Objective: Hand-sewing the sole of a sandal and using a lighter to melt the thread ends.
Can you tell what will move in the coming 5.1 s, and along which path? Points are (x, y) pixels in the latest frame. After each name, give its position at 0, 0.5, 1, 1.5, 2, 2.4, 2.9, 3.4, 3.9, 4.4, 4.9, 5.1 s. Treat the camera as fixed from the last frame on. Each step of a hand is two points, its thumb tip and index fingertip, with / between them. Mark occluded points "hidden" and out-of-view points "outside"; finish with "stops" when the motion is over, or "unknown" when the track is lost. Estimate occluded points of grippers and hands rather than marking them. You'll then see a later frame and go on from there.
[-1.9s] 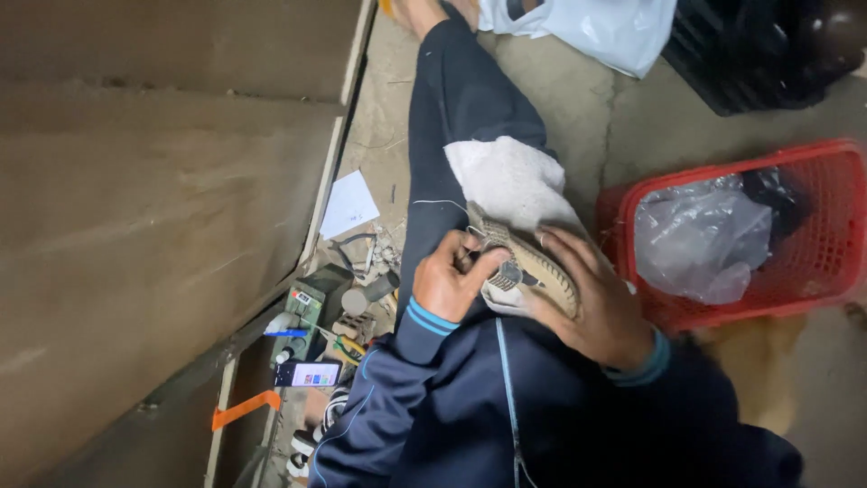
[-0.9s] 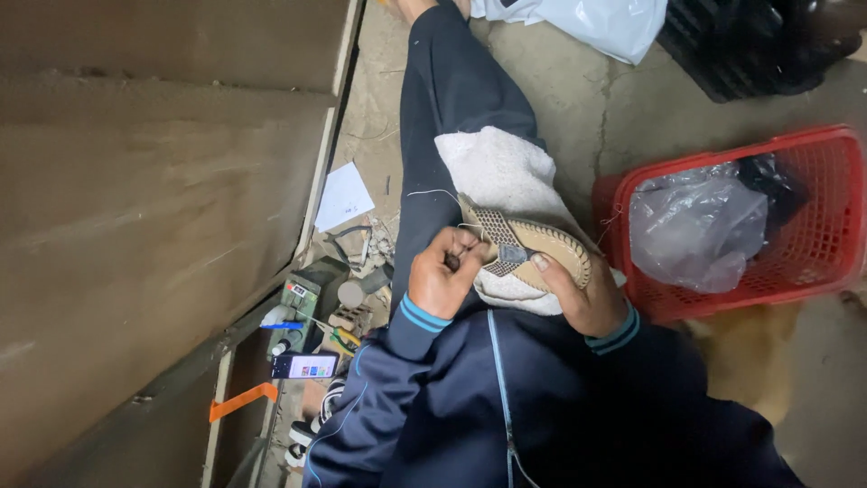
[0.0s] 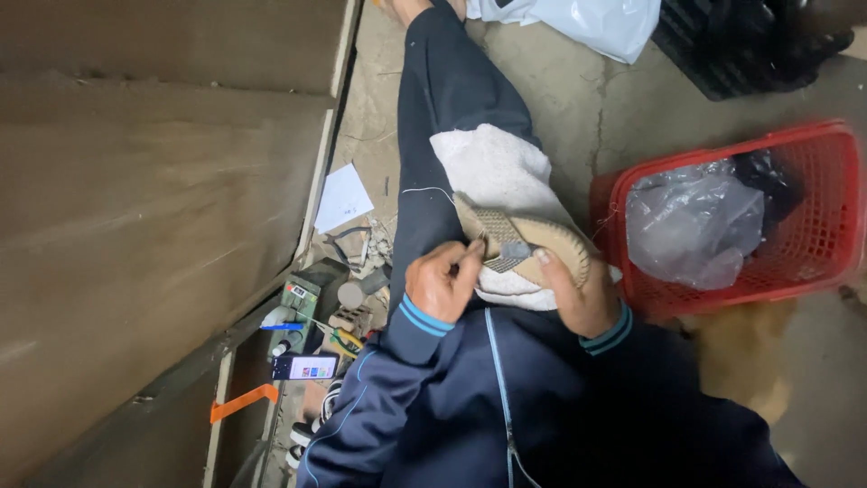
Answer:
tan flip-flop sandal: (522, 244) (527, 239) (522, 238) (480, 258) (475, 261) (478, 260) (485, 258) (547, 236) stops
wooden-handled sewing awl: (457, 268) (469, 232) (445, 265) (405, 276) (422, 267) (435, 261) (449, 254) (413, 238) (496, 235) stops
white sewing thread: (433, 191) (430, 192) (463, 266) (433, 248) (530, 276) (510, 261) (514, 235) (518, 209) (518, 209) (518, 209) (518, 209) hidden
left hand: (476, 247)/(464, 276) (478, 219)/(477, 223) (438, 275)/(446, 272) (404, 247)/(408, 253) (441, 257)/(446, 261) (447, 247)/(446, 271) (454, 248)/(454, 266) (429, 245)/(421, 219) (498, 251)/(510, 230) (501, 239)/(512, 219) stops
right hand: (547, 256)/(542, 238) (547, 242)/(546, 216) (549, 248)/(552, 227) (484, 323)/(508, 266) (596, 264)/(547, 271) (507, 324)/(517, 280) (504, 328)/(503, 266) (581, 230)/(573, 219) (597, 220)/(586, 211) (602, 226)/(588, 217) stops

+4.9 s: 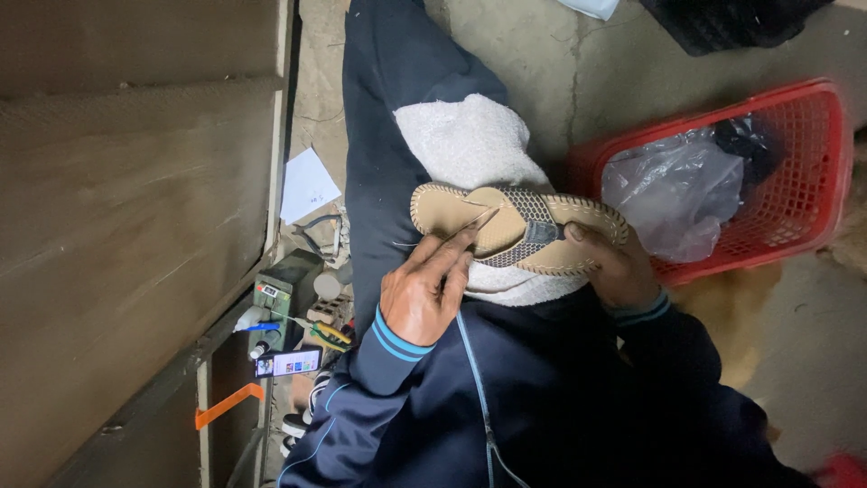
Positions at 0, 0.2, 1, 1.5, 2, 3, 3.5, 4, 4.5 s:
tan flip-flop sandal: (519, 229) (517, 230) (514, 234) (516, 232) (507, 237) (450, 272) (451, 270) (429, 281) (414, 281)
white sewing thread: (482, 214) hidden hidden hidden hidden hidden hidden (439, 252) (424, 257)
left hand: (466, 255)/(479, 233) (465, 256)/(478, 235) (458, 259)/(473, 236) (463, 258)/(475, 236) (452, 266)/(467, 239) (414, 269)/(432, 258) (418, 261)/(426, 281) (393, 275)/(388, 288) (387, 268)/(387, 246)
right hand: (574, 224)/(561, 212) (576, 226)/(563, 212) (563, 240)/(552, 221) (565, 239)/(549, 217) (557, 263)/(551, 229) (468, 316)/(444, 262) (471, 320)/(446, 259) (472, 357)/(461, 301) (427, 267)/(436, 257)

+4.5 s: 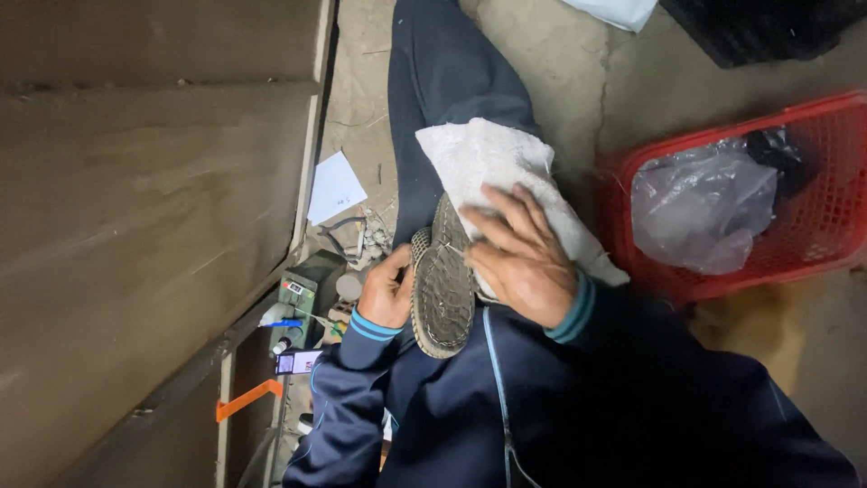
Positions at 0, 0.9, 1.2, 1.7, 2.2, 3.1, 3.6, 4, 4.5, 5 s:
tan flip-flop sandal: (442, 278) (448, 278) (443, 279) (446, 278) (456, 269) (531, 247) (533, 247) (531, 246) stops
wooden-handled sewing awl: hidden hidden (389, 281) (392, 284) (414, 268) (454, 263) (457, 253) (460, 255) (461, 275) (475, 286)
white sewing thread: (457, 251) (456, 252) (456, 249) (419, 263) (442, 254) (484, 238) (478, 235) (483, 234) (634, 209) (503, 274)
left hand: (416, 264)/(417, 242) (424, 254)/(435, 260) (409, 273)/(398, 286) (416, 272)/(405, 292) (430, 255)/(437, 249) (471, 256)/(462, 261) (473, 247)/(460, 252) (484, 245)/(481, 245) (492, 267)/(491, 272) (510, 279)/(507, 274)
right hand: (461, 259)/(469, 250) (473, 256)/(455, 215) (475, 247)/(462, 216) (477, 281)/(468, 292) (449, 327)/(441, 260) (563, 251)/(550, 236) (572, 244)/(566, 240) (563, 245)/(577, 258) (760, 175)/(732, 215) (581, 299)/(562, 239)

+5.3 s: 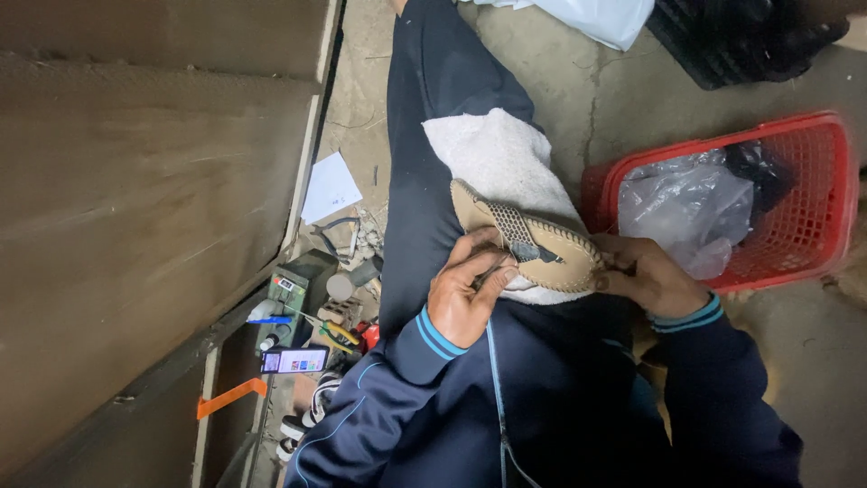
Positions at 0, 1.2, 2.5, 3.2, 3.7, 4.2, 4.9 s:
tan flip-flop sandal: (526, 240) (529, 239) (499, 272) (506, 249) (474, 265) (491, 264) (540, 342)
wooden-handled sewing awl: (482, 277) (463, 269) hidden (441, 265) (414, 289) hidden hidden
white sewing thread: (501, 270) (502, 282) hidden hidden (443, 267) (543, 309) hidden
left hand: (514, 267)/(513, 261) (500, 253)/(500, 253) (466, 290)/(466, 278) (461, 251)/(470, 248) (425, 285)/(437, 279) (472, 279)/(482, 264) (420, 364)/(400, 303)
right hand: (579, 272)/(571, 270) (557, 261)/(551, 248) (525, 300)/(538, 283) (514, 281)/(531, 251) (482, 340)/(502, 276) (512, 345)/(524, 306) (664, 317)/(642, 299)

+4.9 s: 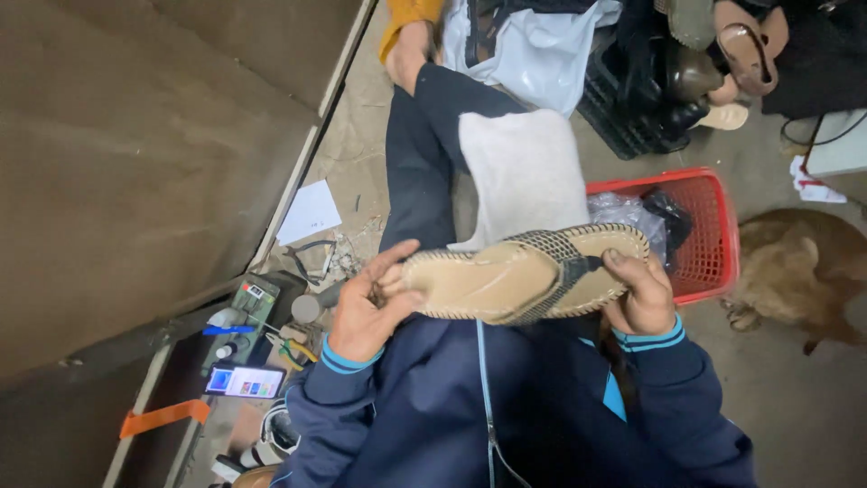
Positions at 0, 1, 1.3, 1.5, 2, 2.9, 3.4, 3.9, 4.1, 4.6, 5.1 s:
tan flip-flop sandal: (519, 274) (528, 221) (533, 222) (536, 228) (570, 212) (521, 193) (479, 165) (514, 163) (527, 158) (559, 153) (557, 150)
wooden-handled sewing awl: hidden (442, 328) (448, 314) (451, 308) (459, 288) (408, 245) (390, 249) (402, 233) (414, 222) (435, 196) (431, 201)
white sewing thread: hidden (477, 246) (477, 246) (477, 246) (477, 246) (477, 246) (474, 223) (492, 235) (501, 230) (534, 223) (543, 224)
left hand: (415, 294)/(401, 241) (457, 279)/(445, 277) (462, 292)/(451, 291) (476, 301)/(458, 307) (496, 284)/(493, 280) (436, 233)/(435, 219) (403, 225)/(414, 210) (433, 229)/(436, 207) (445, 217)/(445, 194) (462, 193)/(465, 172) (460, 199)/(466, 180)
right hand: (612, 253)/(595, 239) (537, 256)/(533, 214) (570, 250)/(553, 220) (567, 270)/(558, 229) (588, 234)/(585, 200) (581, 182)/(607, 146) (475, 168)/(478, 162) (520, 165)/(518, 163) (542, 162)/(541, 161) (580, 161)/(579, 164) (585, 164)/(578, 171)

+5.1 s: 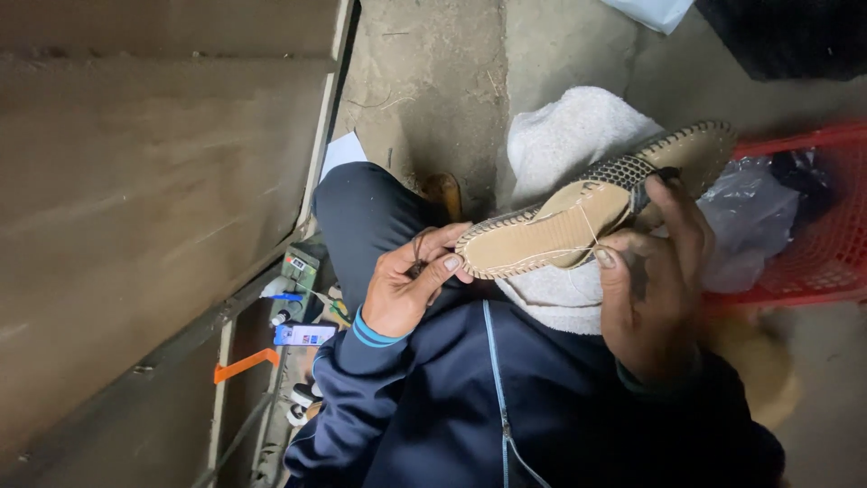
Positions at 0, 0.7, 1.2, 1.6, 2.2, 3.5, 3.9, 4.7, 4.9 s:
tan flip-flop sandal: (589, 206) (552, 221) (551, 224) (552, 226) (550, 216) (545, 247) (553, 248) (503, 241) (494, 243)
wooden-handled sewing awl: (419, 263) (397, 277) (396, 276) (397, 277) (399, 269) (391, 265) (409, 265) hidden hidden
white sewing thread: (585, 241) (563, 244) (563, 245) (552, 248) hidden (550, 263) (546, 263) (495, 262) (489, 261)
left hand: (455, 261)/(466, 227) (431, 269)/(440, 239) (428, 268)/(440, 240) (427, 267)/(438, 240) (430, 263)/(440, 235) (422, 254)/(428, 229) (436, 248)/(439, 236) (450, 236)/(430, 211) (435, 250)/(434, 254)
right hand: (618, 257)/(614, 244) (566, 274)/(568, 257) (570, 282)/(566, 262) (575, 282)/(568, 268) (643, 242)/(651, 223) (569, 261)/(563, 252) (562, 271)/(560, 266) (499, 299)/(495, 294) (492, 313)/(487, 306)

